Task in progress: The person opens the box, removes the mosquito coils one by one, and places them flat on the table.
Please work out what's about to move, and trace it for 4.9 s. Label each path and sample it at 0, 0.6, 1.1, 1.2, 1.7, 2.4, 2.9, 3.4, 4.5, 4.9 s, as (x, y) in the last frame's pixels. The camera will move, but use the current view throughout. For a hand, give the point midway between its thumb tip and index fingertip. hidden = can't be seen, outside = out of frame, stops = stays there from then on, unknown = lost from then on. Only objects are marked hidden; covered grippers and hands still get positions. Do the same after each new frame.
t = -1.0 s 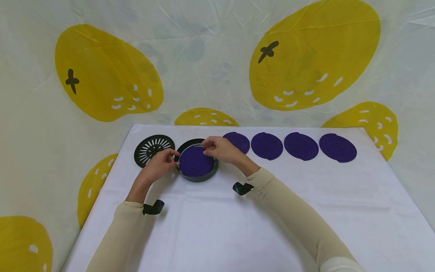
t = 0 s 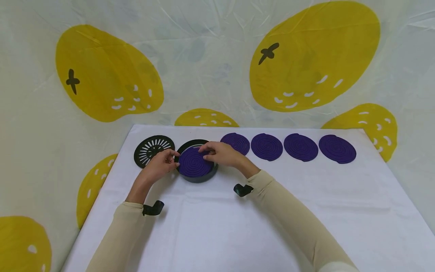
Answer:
purple mosquito coil: (196, 162) (195, 162) (195, 162) (195, 162) (194, 160) (195, 160) (199, 157) (208, 154) (224, 165) (231, 168)
right hand: (205, 155) (206, 154) (207, 149) (207, 147) (205, 147) (206, 151) (213, 151) (221, 148) (238, 157) (247, 163)

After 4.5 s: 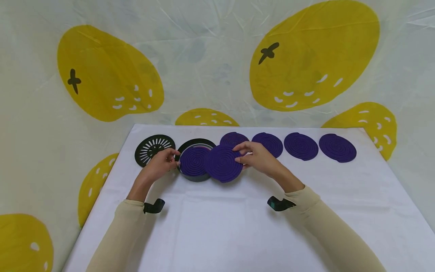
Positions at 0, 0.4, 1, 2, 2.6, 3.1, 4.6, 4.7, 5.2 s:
purple mosquito coil: (224, 164) (231, 168) (236, 175) (236, 178) stops
right hand: (239, 156) (247, 162) (252, 170) (251, 173) (254, 172) (254, 166) (220, 152) (219, 152) (212, 151)

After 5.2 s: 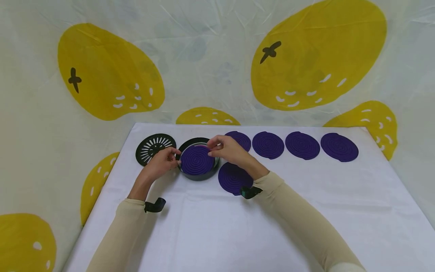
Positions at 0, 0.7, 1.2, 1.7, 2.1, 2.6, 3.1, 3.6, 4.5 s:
purple mosquito coil: (198, 160) (198, 160) (198, 161) (197, 162) (197, 162) (197, 162) (197, 162) (202, 158) (206, 154)
right hand: (212, 150) (204, 151) (204, 151) (203, 150) (202, 151) (206, 149) (207, 152) (213, 152) (220, 150)

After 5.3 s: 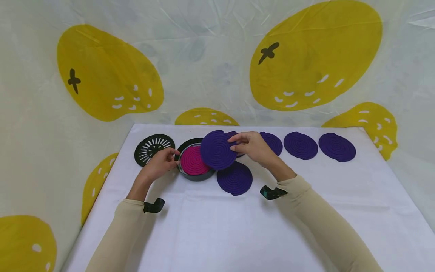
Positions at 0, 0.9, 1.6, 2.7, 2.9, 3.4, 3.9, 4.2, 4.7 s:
purple mosquito coil: (218, 150) (236, 152) (247, 155) (261, 165) (262, 166) (267, 169) (271, 172) (271, 174) (272, 176)
right hand: (234, 146) (252, 148) (264, 152) (278, 161) (279, 162) (284, 164) (286, 165) stops

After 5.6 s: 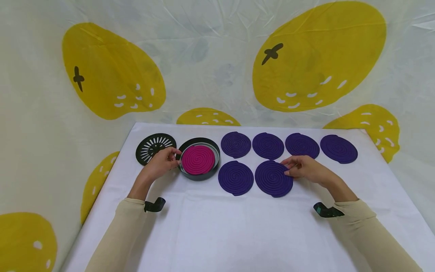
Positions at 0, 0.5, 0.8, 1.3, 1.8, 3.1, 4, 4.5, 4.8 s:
right hand: (290, 170) (290, 160) (283, 158) (266, 154) (249, 151) (214, 148) (204, 148) (202, 151) (202, 151)

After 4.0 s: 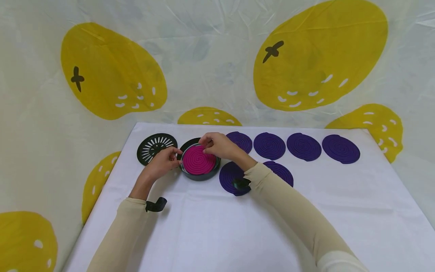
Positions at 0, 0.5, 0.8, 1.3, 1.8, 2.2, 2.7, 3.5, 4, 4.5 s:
pink mosquito coil: (199, 160) (199, 160) (199, 160) (199, 160) (199, 160) (199, 160) (198, 158) (201, 155) (207, 153) (213, 151)
right hand: (205, 148) (203, 151) (203, 151) (203, 150) (205, 148) (205, 146) (206, 149) (213, 147) (218, 145) (225, 144)

